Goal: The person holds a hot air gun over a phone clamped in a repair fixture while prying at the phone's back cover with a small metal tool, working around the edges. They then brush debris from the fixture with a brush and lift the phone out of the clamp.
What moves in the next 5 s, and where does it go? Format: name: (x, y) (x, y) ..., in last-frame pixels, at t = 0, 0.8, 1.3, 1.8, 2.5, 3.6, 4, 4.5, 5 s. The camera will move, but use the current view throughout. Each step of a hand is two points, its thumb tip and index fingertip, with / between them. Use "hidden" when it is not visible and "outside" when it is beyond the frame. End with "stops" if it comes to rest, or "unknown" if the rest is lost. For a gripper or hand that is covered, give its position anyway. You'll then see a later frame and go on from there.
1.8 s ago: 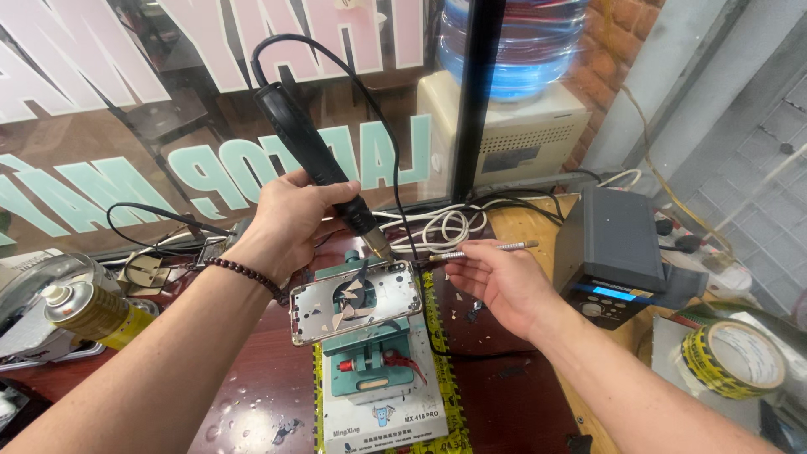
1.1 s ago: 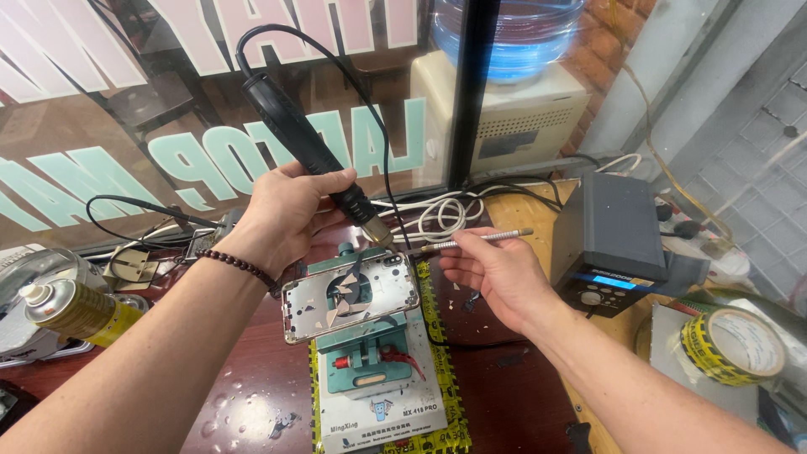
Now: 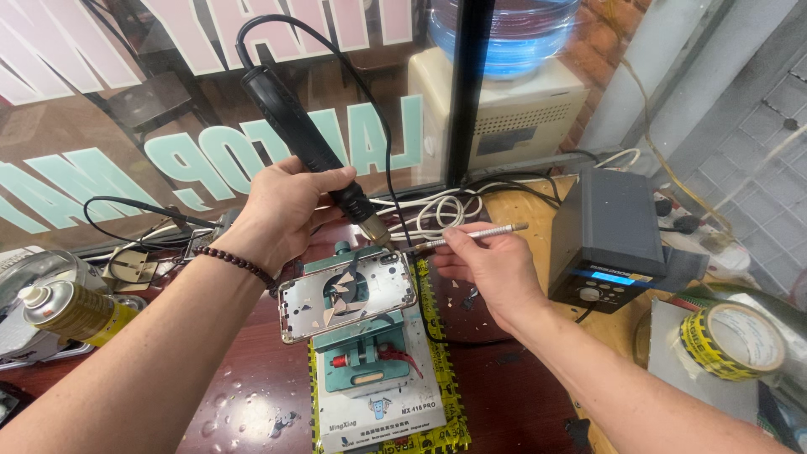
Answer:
thin metal pry tool: (467, 237) (462, 244) (459, 248) (464, 250) (462, 246) (441, 196) (434, 195) (452, 209) (447, 229)
right hand: (452, 233)/(445, 238) (455, 233)/(445, 238) (455, 239)/(444, 245) (455, 239)/(446, 245) (454, 238)/(443, 244) (422, 203)/(422, 213) (418, 204)/(417, 214) (438, 208)/(428, 217) (440, 222)/(431, 229)

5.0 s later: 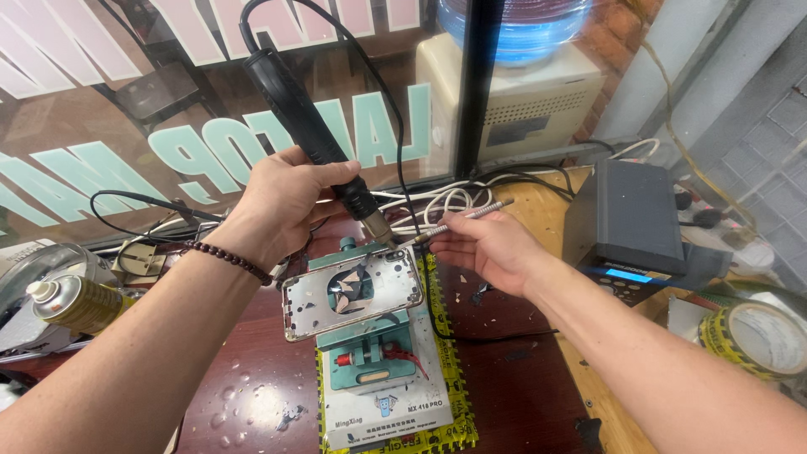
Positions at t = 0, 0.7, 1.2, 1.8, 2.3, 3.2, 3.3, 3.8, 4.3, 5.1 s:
black hot air gun: (314, 139) (307, 141) (291, 138) (305, 138) (309, 140) (299, 138) (293, 139) (310, 135) (320, 135) (317, 136)
thin metal pry tool: (455, 223) (461, 226) (459, 219) (463, 222) (461, 224) (457, 227) (465, 221) (476, 233) (478, 238) (476, 232)
left hand: (354, 165)/(349, 165) (346, 170)/(337, 171) (330, 164)/(326, 163) (344, 163)/(337, 162) (348, 164)/(344, 161) (343, 163)/(336, 159) (332, 168)/(326, 168) (353, 165)/(344, 164) stops
right hand: (448, 216)/(438, 223) (447, 219)/(440, 227) (444, 215)/(436, 221) (445, 216)/(437, 224) (446, 218)/(438, 226) (451, 217)/(443, 227) (458, 213)/(448, 223) (468, 222)/(456, 234) (460, 231)/(453, 238) (449, 230)/(445, 236)

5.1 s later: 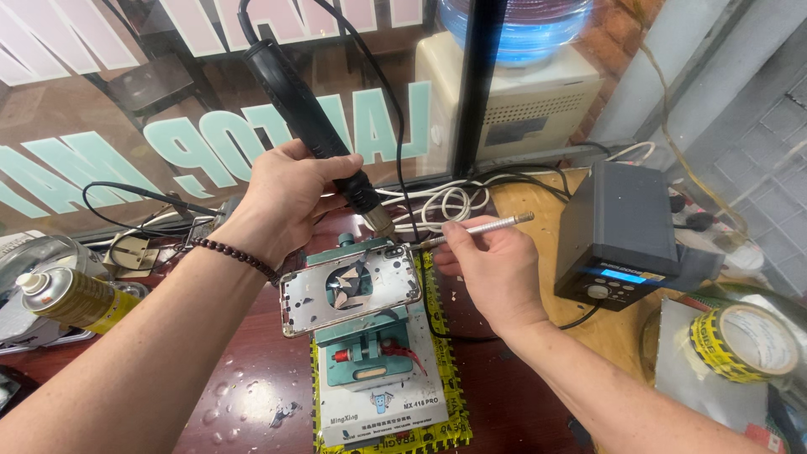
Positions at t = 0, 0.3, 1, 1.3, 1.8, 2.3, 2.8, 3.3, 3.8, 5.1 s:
black hot air gun: (318, 131) (317, 133) (320, 133) (304, 133) (283, 133) (286, 137) (259, 150) (520, 268) (735, 277) (709, 294)
thin metal pry tool: (474, 231) (473, 225) (456, 217) (457, 199) (461, 184) (444, 200) (511, 188) (578, 289) (764, 320) (446, 328)
left hand: (354, 158)/(348, 156) (356, 160)/(349, 156) (357, 160)/(350, 157) (342, 154)/(337, 154) (326, 158)/(321, 155) (328, 163)/(324, 160) (294, 169)/(291, 163) (494, 257)/(520, 250) (595, 397)/(595, 357) (442, 299)/(461, 314)
right hand: (448, 228)/(443, 234) (450, 222)/(443, 228) (448, 207)/(439, 220) (442, 198)/(433, 209) (441, 190)/(436, 198) (425, 204)/(419, 210) (497, 204)/(482, 198) (529, 327)/(543, 285) (711, 302)/(738, 306) (518, 290)/(506, 289)

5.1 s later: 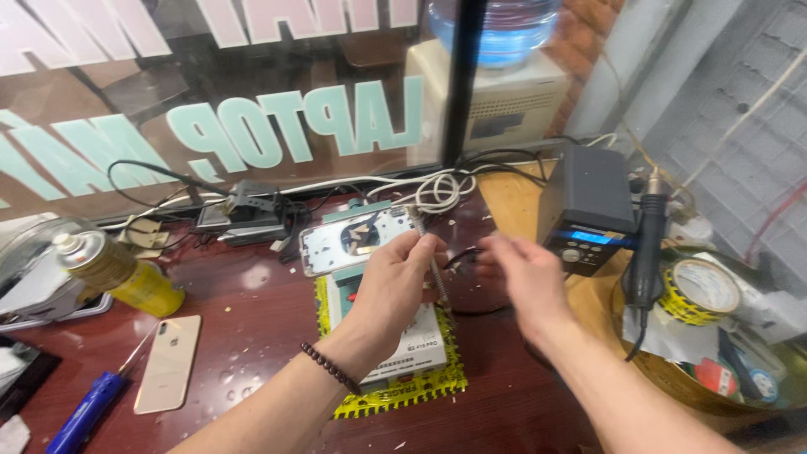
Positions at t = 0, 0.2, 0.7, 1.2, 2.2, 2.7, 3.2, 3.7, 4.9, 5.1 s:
thin metal pry tool: (434, 267) (406, 272) (318, 269) (235, 265) (164, 335) (125, 374) (254, 292) (288, 231) (387, 187) (373, 167)
orange-handled brush: hidden hidden outside outside outside (68, 310) (319, 205) (353, 200) (445, 195) (439, 175)
left hand: (430, 242)/(446, 258) (400, 242)/(416, 257) (330, 265)/(342, 284) (246, 262)/(257, 283) (12, 447)/outside (139, 294)/(142, 297) (295, 247)/(295, 252) (320, 245)/(313, 238) (401, 210)/(400, 203) (389, 190)/(385, 190)
right hand: (495, 250)/(485, 252) (529, 265)/(520, 262) (532, 245)/(521, 254) (280, 191)/(275, 194) (135, 349)/(139, 350) (111, 343)/(47, 307) (365, 164)/(375, 171) (416, 161)/(423, 171) (499, 146)/(500, 163) (479, 131)/(485, 147)

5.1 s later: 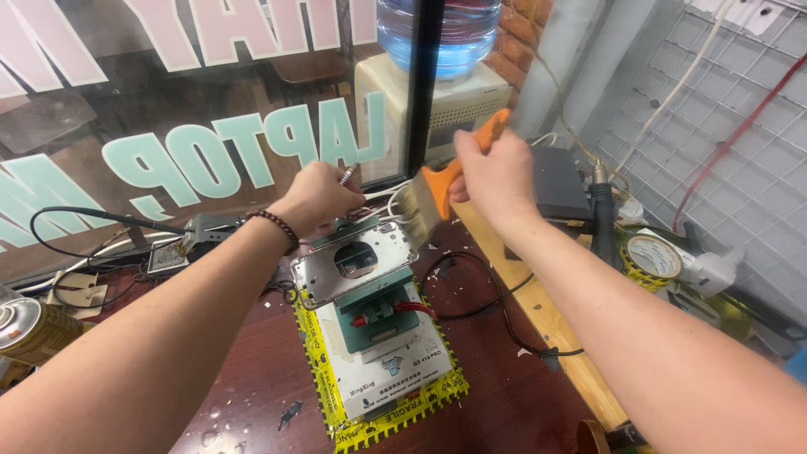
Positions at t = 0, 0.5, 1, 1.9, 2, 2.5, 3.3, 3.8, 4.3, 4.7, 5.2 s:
thin metal pry tool: (342, 183) (236, 272) (278, 231) (343, 241) (334, 230) (290, 254) (212, 297) (242, 311) (254, 316) (256, 305) (261, 307)
orange-handled brush: (444, 183) (338, 205) (425, 188) (467, 190) (454, 189) (467, 213) (283, 221) (369, 186) (269, 242) (314, 232) (352, 243)
left hand: (361, 203)/(356, 204) (282, 242)/(283, 257) (309, 253)/(304, 252) (349, 249)/(336, 250) (352, 247)/(334, 245) (391, 224)/(379, 217) (240, 259)/(257, 257) (266, 297)/(278, 285) (276, 282)/(287, 282) (291, 281)/(295, 275) (302, 272)/(297, 282)
right hand: (451, 140)/(456, 154) (373, 153)/(376, 173) (450, 149)/(450, 163) (471, 153)/(469, 174) (469, 148)/(466, 167) (481, 177)/(481, 189) (285, 230)/(299, 222) (370, 146)/(384, 156) (280, 209)/(301, 220) (338, 180)/(345, 190) (377, 188)/(383, 200)

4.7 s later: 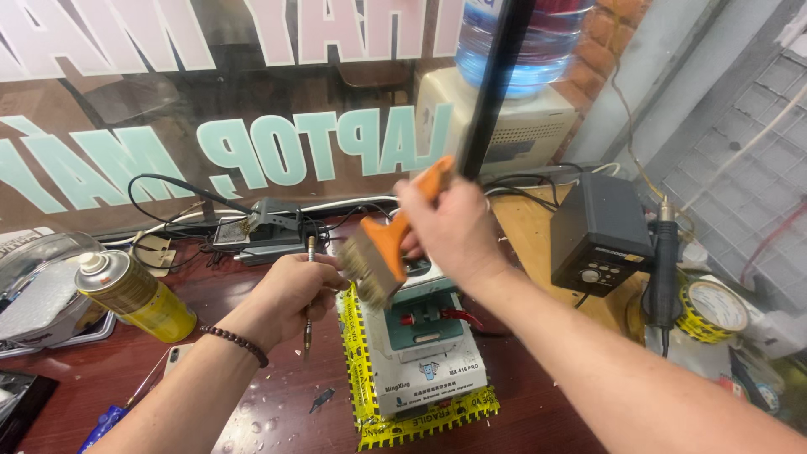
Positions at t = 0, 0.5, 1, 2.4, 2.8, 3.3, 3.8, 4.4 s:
thin metal pry tool: (309, 296) (314, 299) (314, 300) (315, 307) (314, 308) (262, 332) (215, 422) (298, 273)
orange-handled brush: (391, 237) (419, 251) (404, 247) (534, 233) (460, 244) (288, 294) (256, 365) (256, 365)
left hand: (344, 278)/(348, 273) (356, 271)/(349, 280) (355, 270)/(348, 278) (357, 274)/(350, 279) (359, 275)/(351, 280) (239, 266)/(282, 296) (255, 357)/(245, 380) (275, 218)/(302, 222)
right hand: (409, 189)/(413, 199) (443, 201)/(446, 213) (425, 197)/(427, 209) (553, 196)/(553, 211) (485, 206)/(484, 214) (290, 336)/(270, 325) (309, 369)/(321, 360) (327, 290)/(332, 298)

